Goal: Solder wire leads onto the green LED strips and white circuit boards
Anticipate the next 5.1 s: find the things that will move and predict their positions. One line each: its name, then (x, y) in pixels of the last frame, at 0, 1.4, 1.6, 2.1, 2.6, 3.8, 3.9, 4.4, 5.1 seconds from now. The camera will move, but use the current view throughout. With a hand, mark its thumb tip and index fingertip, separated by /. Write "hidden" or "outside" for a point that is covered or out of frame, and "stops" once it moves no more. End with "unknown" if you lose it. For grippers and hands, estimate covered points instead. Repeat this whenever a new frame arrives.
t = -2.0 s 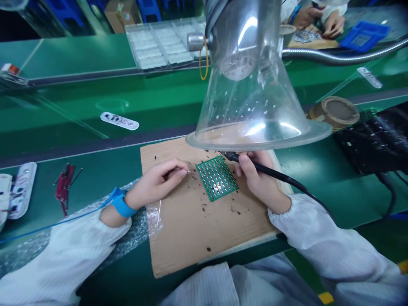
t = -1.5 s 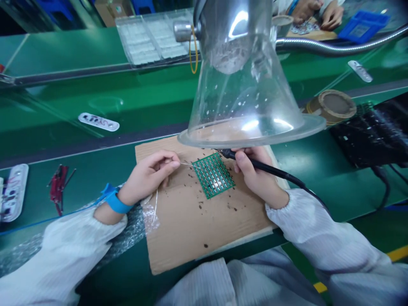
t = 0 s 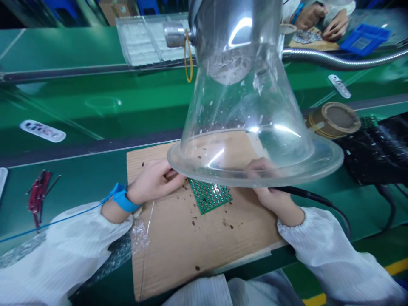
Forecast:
black soldering iron: (261, 181) (262, 185) (263, 184) (262, 186) (262, 185) (267, 190) stops
thin solder wire: (186, 176) (186, 173) (187, 173) (185, 173) (187, 172) (157, 217) stops
left hand: (188, 172)/(182, 175) (187, 173)/(183, 176) (188, 176)/(184, 177) (190, 176)/(185, 179) (189, 177)/(183, 179) (191, 182)/(186, 187) (192, 181)/(187, 186) (194, 181)/(188, 186) (194, 182)/(191, 183)
right hand: (247, 173)/(244, 175) (247, 175)/(244, 178) (251, 176)/(247, 179) (248, 179)/(245, 181) (248, 179)/(246, 183) (252, 181)/(248, 186) (251, 181)/(249, 186) (251, 182)/(247, 185) (250, 181)/(246, 184)

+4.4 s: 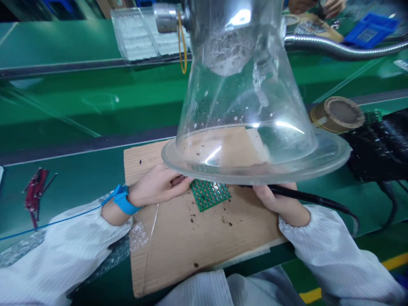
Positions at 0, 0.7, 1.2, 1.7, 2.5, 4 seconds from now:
black soldering iron: (266, 187) (265, 186) (264, 186) (266, 186) (265, 187) (276, 186)
right hand: (251, 179)/(246, 182) (249, 178)/(245, 181) (248, 178)/(244, 180) (250, 177)/(248, 181) (249, 177)/(247, 181) (264, 173)/(260, 176)

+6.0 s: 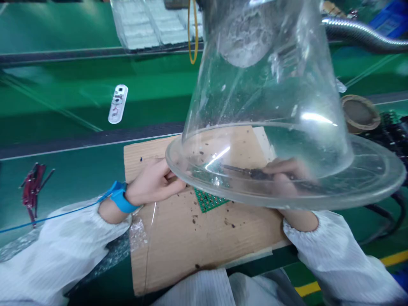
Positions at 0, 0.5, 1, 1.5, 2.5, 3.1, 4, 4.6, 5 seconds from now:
black soldering iron: (277, 178) (280, 178) (272, 173) (279, 174) (286, 179) (281, 172) (227, 202) (222, 205) (222, 205)
thin solder wire: hidden (90, 214) (90, 214) (90, 214) (90, 214) (90, 214) (128, 194) stops
white oval circuit board: (118, 104) (118, 104) (88, 100) (77, 106) (69, 105) (170, 193) stops
right hand: (274, 174)/(269, 177) (263, 175)/(259, 176) (266, 170)/(264, 170) (271, 167)/(265, 167) (276, 169)/(266, 171) (276, 168)/(271, 167) (221, 201)/(216, 197) (211, 203)/(207, 201) (211, 204)/(206, 202)

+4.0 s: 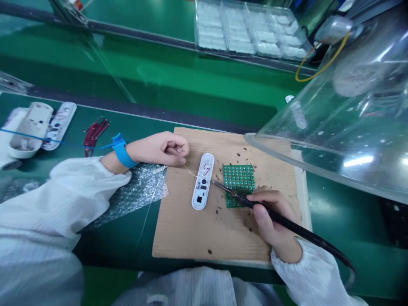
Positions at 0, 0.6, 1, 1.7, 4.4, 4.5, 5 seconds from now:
black soldering iron: (258, 207) (256, 208) (256, 207) (251, 206) (293, 191) (288, 191) (250, 200)
thin solder wire: (186, 168) (183, 168) (184, 169) (181, 166) hidden (209, 107) (186, 192)
white oval circuit board: (296, 111) (296, 111) (296, 111) (296, 111) hidden (200, 93) (211, 186)
right hand: (251, 205)/(248, 199) (244, 203)/(242, 200) (243, 204)/(240, 201) (241, 205)/(238, 198) (292, 184)/(278, 181) (286, 185)/(274, 180) (229, 198)/(232, 183)

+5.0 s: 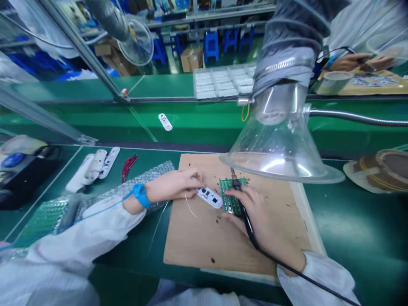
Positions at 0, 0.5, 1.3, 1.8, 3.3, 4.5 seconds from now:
black soldering iron: (244, 208) (258, 201) (264, 200) (260, 205) (257, 206) (255, 205)
thin solder wire: (187, 201) (207, 189) (205, 177) stops
green LED strip panel: (233, 196) (251, 191) stops
white oval circuit board: (210, 197) (218, 189) stops
left hand: (195, 189)/(204, 188) (211, 177)/(221, 180) (202, 171)/(197, 173) (201, 171)/(196, 173) (201, 169)/(196, 173) (203, 172)/(199, 176)
right hand: (226, 208)/(226, 193) (245, 198)/(243, 182) (260, 196)/(257, 195) (251, 203)/(249, 197) (249, 206)/(246, 198) (249, 208)/(244, 198)

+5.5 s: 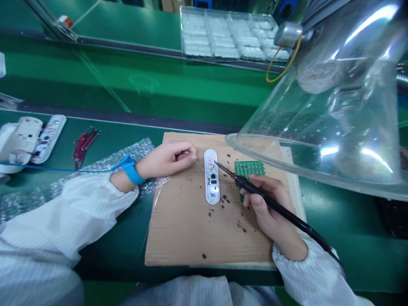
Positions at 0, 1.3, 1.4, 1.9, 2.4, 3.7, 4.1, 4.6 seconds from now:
black soldering iron: (256, 191) (254, 194) (254, 194) (253, 195) (252, 196) (250, 197) (249, 197) (257, 197)
right hand: (249, 196)/(250, 177) (246, 197)/(244, 184) (246, 196)/(244, 184) (245, 195)/(242, 185) (245, 195)/(241, 186) (240, 197)/(238, 188) (240, 198)/(237, 188) (248, 198)/(246, 188)

